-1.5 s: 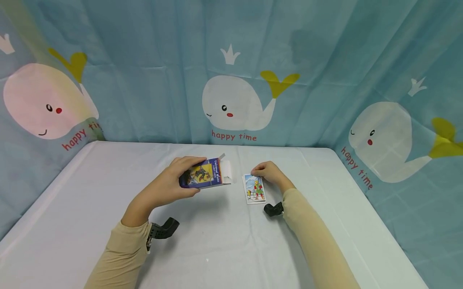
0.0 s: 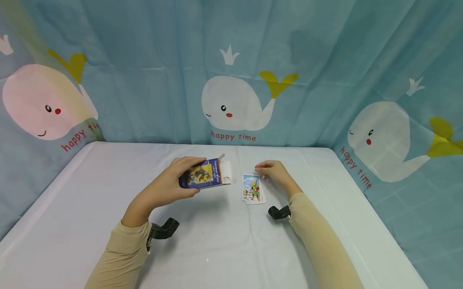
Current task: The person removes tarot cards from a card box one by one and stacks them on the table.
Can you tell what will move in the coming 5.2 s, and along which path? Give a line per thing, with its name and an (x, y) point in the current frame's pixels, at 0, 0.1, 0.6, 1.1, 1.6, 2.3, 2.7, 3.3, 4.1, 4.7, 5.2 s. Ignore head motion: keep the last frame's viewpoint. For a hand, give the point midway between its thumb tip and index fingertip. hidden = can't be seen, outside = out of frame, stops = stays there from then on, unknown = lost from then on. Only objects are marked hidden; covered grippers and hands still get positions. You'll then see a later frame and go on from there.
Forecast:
blue tarot card box: (201, 174) (201, 174) (201, 174) (202, 175) (202, 175) (202, 175) (202, 175) (205, 176) (211, 180) stops
left hand: (197, 176) (197, 176) (197, 176) (198, 176) (197, 176) (198, 177) (198, 177) (201, 177) (207, 181) stops
right hand: (251, 169) (252, 170) (255, 176) (254, 180) (253, 181) (256, 169) (246, 173) (233, 176) (229, 179) (228, 182) (234, 180)

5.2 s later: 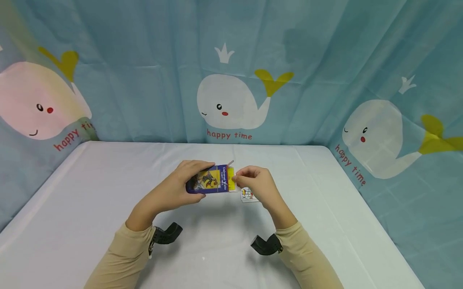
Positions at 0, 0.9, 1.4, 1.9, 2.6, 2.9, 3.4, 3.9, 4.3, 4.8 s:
blue tarot card box: (208, 180) (201, 174) (199, 173) (196, 171) stops
yellow and red Empress tarot card: (231, 178) (231, 172) (230, 171) (236, 164) (246, 159) (250, 160) (255, 164) (255, 169) (251, 173) (252, 178)
left hand: (204, 181) (197, 176) (196, 175) (193, 172) stops
right hand: (230, 179) (240, 171) (241, 177) (251, 168) (264, 160) (268, 158) (270, 155) (267, 155) (257, 158) (254, 164)

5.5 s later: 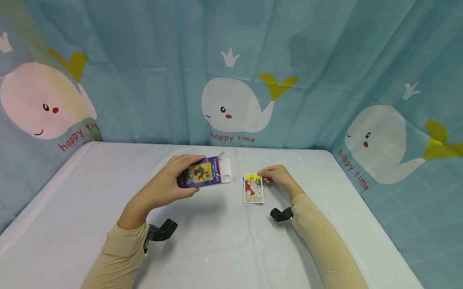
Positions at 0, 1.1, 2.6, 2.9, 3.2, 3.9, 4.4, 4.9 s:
blue tarot card box: (200, 173) (201, 174) (197, 178) (193, 179) (190, 179) (185, 181) (187, 185) (190, 190)
left hand: (196, 174) (198, 176) (192, 179) (187, 180) (183, 180) (178, 184) (180, 188) (184, 192)
right hand: (255, 175) (252, 177) (262, 182) (261, 187) (260, 192) (260, 195) stops

